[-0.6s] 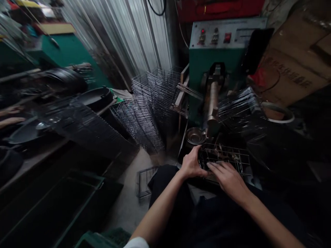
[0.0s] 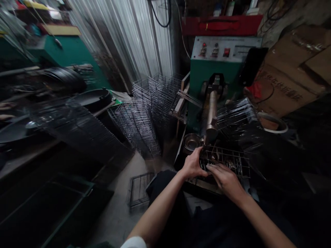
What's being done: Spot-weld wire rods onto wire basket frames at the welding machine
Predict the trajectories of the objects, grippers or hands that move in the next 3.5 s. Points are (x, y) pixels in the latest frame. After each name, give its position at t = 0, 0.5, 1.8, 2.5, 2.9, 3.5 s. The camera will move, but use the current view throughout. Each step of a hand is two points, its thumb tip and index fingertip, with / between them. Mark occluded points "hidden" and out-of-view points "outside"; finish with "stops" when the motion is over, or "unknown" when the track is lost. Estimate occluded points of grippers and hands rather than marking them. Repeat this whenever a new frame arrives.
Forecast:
wire basket frame: (225, 163) (223, 160) (222, 157) (221, 159) (213, 158) (203, 160)
left hand: (209, 174)/(204, 147) (209, 170)/(202, 144) (209, 168)/(204, 150) (210, 167)/(201, 149) (205, 168)/(200, 154) (200, 174)/(200, 173)
right hand: (214, 172)/(205, 167) (214, 167)/(204, 163) (214, 165)/(205, 161) (213, 164)/(209, 162) (212, 167)/(209, 167) (210, 177)/(207, 178)

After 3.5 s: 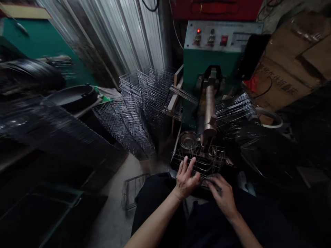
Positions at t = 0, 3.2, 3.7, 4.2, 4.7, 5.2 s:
wire basket frame: (201, 163) hidden hidden (217, 179) (221, 170) (219, 169)
left hand: (197, 177)/(198, 176) (217, 194)/(208, 169) (216, 197)/(208, 173) (211, 192)/(201, 165) (208, 185)/(198, 164) (207, 183)/(196, 163)

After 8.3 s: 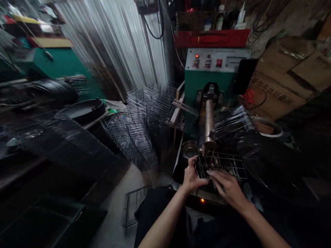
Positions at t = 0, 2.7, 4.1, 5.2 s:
wire basket frame: (221, 168) (213, 155) (209, 186) (222, 169)
left hand: (209, 179)/(197, 159) (204, 162)/(194, 146) (190, 196)/(186, 166) (208, 181)/(201, 154)
right hand: (215, 178)/(206, 173) (209, 156)/(209, 155) (212, 205)/(202, 199) (212, 179)/(204, 173)

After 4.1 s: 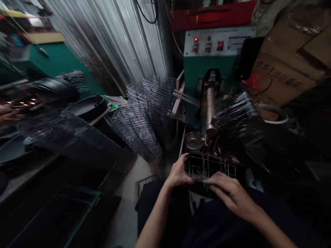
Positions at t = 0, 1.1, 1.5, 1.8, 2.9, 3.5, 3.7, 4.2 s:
wire basket frame: (211, 171) (223, 156) (223, 155) (221, 150) (214, 153) (212, 150) stops
left hand: (194, 180)/(189, 154) (210, 167)/(203, 143) (210, 165)/(203, 142) (209, 158)/(201, 137) (206, 157)/(200, 137) (205, 151)/(199, 140) (205, 150)/(199, 139) (205, 148)/(199, 136)
right hand: (214, 187)/(205, 182) (214, 165)/(206, 160) (214, 161)/(210, 156) (212, 154)/(210, 149) (211, 153)/(212, 143) (213, 147)/(215, 138) stops

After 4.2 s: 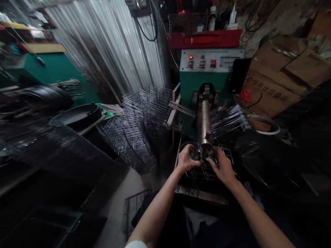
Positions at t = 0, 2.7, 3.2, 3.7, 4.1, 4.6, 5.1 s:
wire basket frame: (208, 163) (211, 161) (209, 161) (214, 167) (209, 175) (205, 175) (203, 173)
short metal wire rod: hidden hidden hidden (280, 198) (215, 182) (206, 179) (205, 175)
left hand: (202, 161)/(195, 149) (200, 168)/(192, 147) (202, 165)/(194, 147) (203, 175)/(195, 153) (193, 195)/(186, 165) (188, 194)/(181, 164) (188, 191)/(181, 162)

